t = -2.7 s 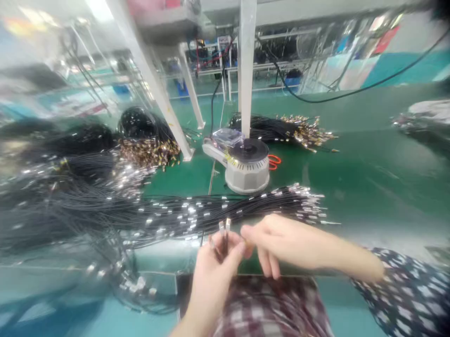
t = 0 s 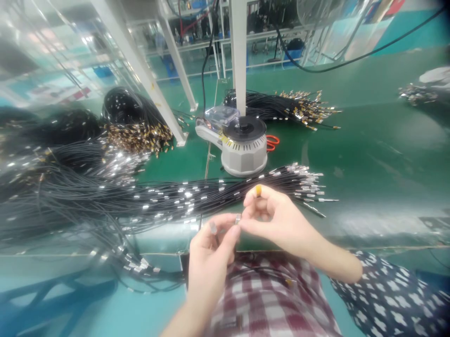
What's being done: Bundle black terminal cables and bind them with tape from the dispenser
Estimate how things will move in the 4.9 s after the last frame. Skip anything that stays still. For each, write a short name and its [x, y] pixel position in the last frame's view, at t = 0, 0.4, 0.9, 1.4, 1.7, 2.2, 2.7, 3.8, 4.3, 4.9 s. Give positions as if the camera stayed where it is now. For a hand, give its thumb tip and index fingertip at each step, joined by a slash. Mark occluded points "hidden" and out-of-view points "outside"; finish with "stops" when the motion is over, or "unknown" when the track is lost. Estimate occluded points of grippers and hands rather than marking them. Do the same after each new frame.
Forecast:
red-handled scissors: [271, 142] [271, 142] [271, 142] [271, 142] [271, 142] [271, 142] [271, 142] [300, 233] [304, 249] [304, 251]
black cable with silver connector: [238, 224] [237, 222] [230, 218] [231, 218] [230, 225] [236, 232] [237, 223] [249, 242] [249, 259] [250, 264]
black cable with silver connector: [213, 229] [211, 226] [205, 223] [205, 222] [206, 224] [226, 222] hidden hidden hidden hidden
piece of yellow tape: [258, 190] [259, 190] [262, 191] [260, 192] [245, 192] [245, 185] [260, 187] [296, 199] hidden hidden
left hand: [237, 227]/[235, 222] [240, 229]/[230, 233] [234, 225]/[225, 231] [232, 223]/[232, 235] [236, 226]/[233, 239] [252, 230]/[255, 241] [236, 222]/[241, 231] [260, 245]/[259, 248] [261, 260]/[262, 271] [265, 266]/[266, 272]
right hand: [241, 226]/[249, 208] [239, 225]/[248, 208] [237, 220]/[250, 205] [232, 215]/[252, 206] [230, 227]/[239, 208] [230, 221]/[239, 206] [237, 216]/[253, 207] [301, 251]/[299, 223] [302, 247]/[315, 236] [302, 253]/[314, 243]

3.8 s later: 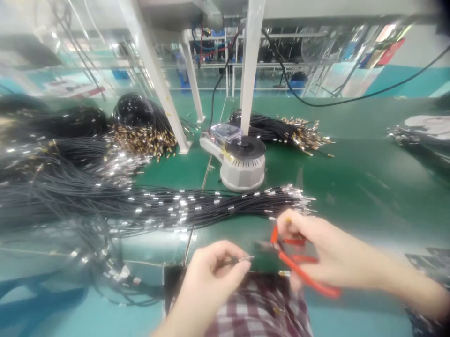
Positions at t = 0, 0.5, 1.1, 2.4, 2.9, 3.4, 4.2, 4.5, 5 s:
red-handled scissors: [290, 256] [292, 274] [292, 275] [285, 170] stops
black cable with silver connector: [239, 260] [236, 279] [237, 284] hidden [240, 247] hidden hidden hidden hidden
piece of yellow tape: [288, 221] hidden hidden [279, 175] [258, 202] [231, 239] [221, 235] [217, 235] [216, 235]
left hand: [250, 264]/[248, 268] [249, 280]/[248, 293] [252, 288]/[253, 295] [221, 239]/[227, 246] [238, 247]/[238, 247] [229, 233]/[223, 243] [216, 236]/[215, 228] stops
right hand: [289, 276]/[289, 246] [291, 272]/[304, 261] [290, 277]/[302, 268] [272, 187]/[267, 182] [262, 271]/[251, 277] [233, 250]/[236, 212] [223, 234]/[238, 227] stops

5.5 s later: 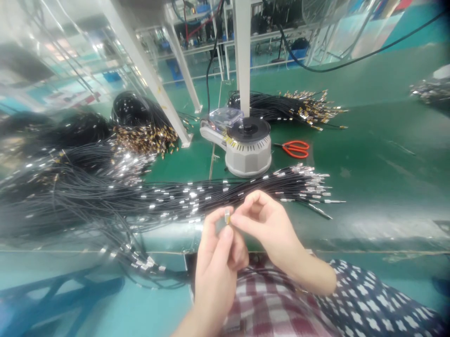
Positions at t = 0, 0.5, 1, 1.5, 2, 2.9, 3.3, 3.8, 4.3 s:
left hand: [228, 225]/[227, 213] [227, 223]/[227, 211] [228, 224]/[229, 213] [225, 218]/[227, 214] [229, 221]/[224, 227] [225, 220]/[228, 237] [227, 220]/[230, 236] [233, 224]/[228, 232] unknown
right hand: [233, 220]/[248, 214] [236, 218]/[248, 216] [234, 217]/[248, 214] [233, 216]/[244, 216] [233, 217]/[247, 216] [229, 216]/[244, 210] [229, 217]/[246, 205] [227, 224]/[248, 208] [231, 210]/[237, 201]

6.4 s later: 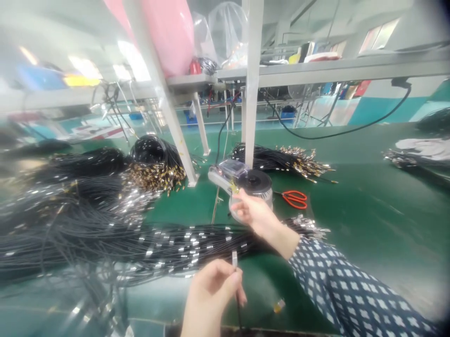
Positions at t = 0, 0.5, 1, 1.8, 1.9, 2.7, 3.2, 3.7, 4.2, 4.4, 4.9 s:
black cable with silver connector: [235, 261] [220, 267] [221, 279] [244, 278] [244, 279] [244, 281] [246, 285] [243, 281] [248, 284] stops
piece of yellow tape: [234, 190] [250, 274] [251, 288] [251, 284] [250, 287] hidden hidden [259, 286] [251, 292] stops
left hand: [243, 269]/[238, 280] [233, 270]/[231, 278] [247, 280]/[242, 294] [251, 291]/[245, 258] [250, 293]/[246, 258] [250, 294]/[247, 258] [253, 297]/[253, 258] [253, 291]/[246, 257] [257, 298]/[250, 261] [257, 298]/[252, 263] [256, 294]/[253, 264]
right hand: [238, 191]/[233, 197] [242, 247]/[253, 311] [249, 260]/[247, 273] [253, 288]/[263, 270] [251, 289]/[263, 270] [252, 285]/[251, 292] [250, 284]/[251, 294] [262, 285]/[269, 273] [255, 291]/[263, 274] stops

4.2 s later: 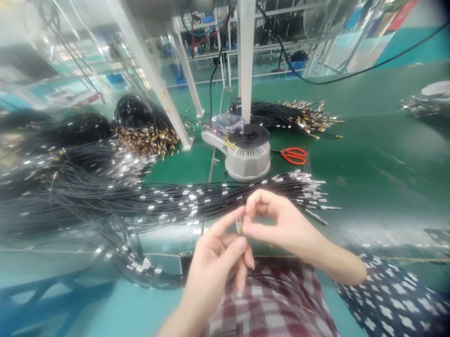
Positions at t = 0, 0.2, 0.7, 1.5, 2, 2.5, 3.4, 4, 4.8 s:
black cable with silver connector: [239, 226] [239, 226] [239, 227] [235, 223] [239, 222] [240, 240] hidden hidden hidden
bunch of black terminal cables: hidden hidden hidden hidden hidden hidden hidden [223, 194] [258, 212]
left hand: [246, 235]/[242, 209] [246, 235]/[244, 210] [245, 232]/[245, 211] [239, 229]/[234, 237] [241, 226]/[241, 235] [246, 245]/[246, 257] [229, 284]/[240, 269] [221, 198]/[228, 194] [266, 219]/[266, 202]
right hand: [245, 230]/[252, 216] [245, 228]/[252, 216] [247, 228]/[253, 216] [239, 224]/[255, 209] [241, 221]/[260, 209] [240, 240]/[250, 216] [271, 210]/[271, 213] [254, 239]/[257, 237] [244, 254]/[236, 248]

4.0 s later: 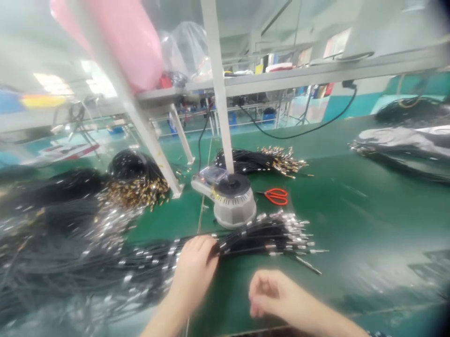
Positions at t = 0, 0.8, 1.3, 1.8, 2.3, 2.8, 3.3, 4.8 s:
bunch of black terminal cables: [214, 248] [247, 272] [221, 263] [225, 261] [220, 260] [205, 275] [179, 276] [159, 292]
left hand: [212, 253]/[219, 247] [254, 280]/[254, 258] [225, 242]/[228, 247] [229, 236]/[234, 237] [228, 228]/[230, 241] [224, 270]/[223, 259] [199, 278]/[201, 247] [176, 303]/[187, 305]
right hand: [249, 306]/[253, 302] [237, 332]/[227, 326] [229, 283]/[229, 287] [228, 276]/[224, 278] [227, 281]/[228, 289] [212, 302]/[219, 302] outside/[198, 335] [226, 254]/[242, 276]

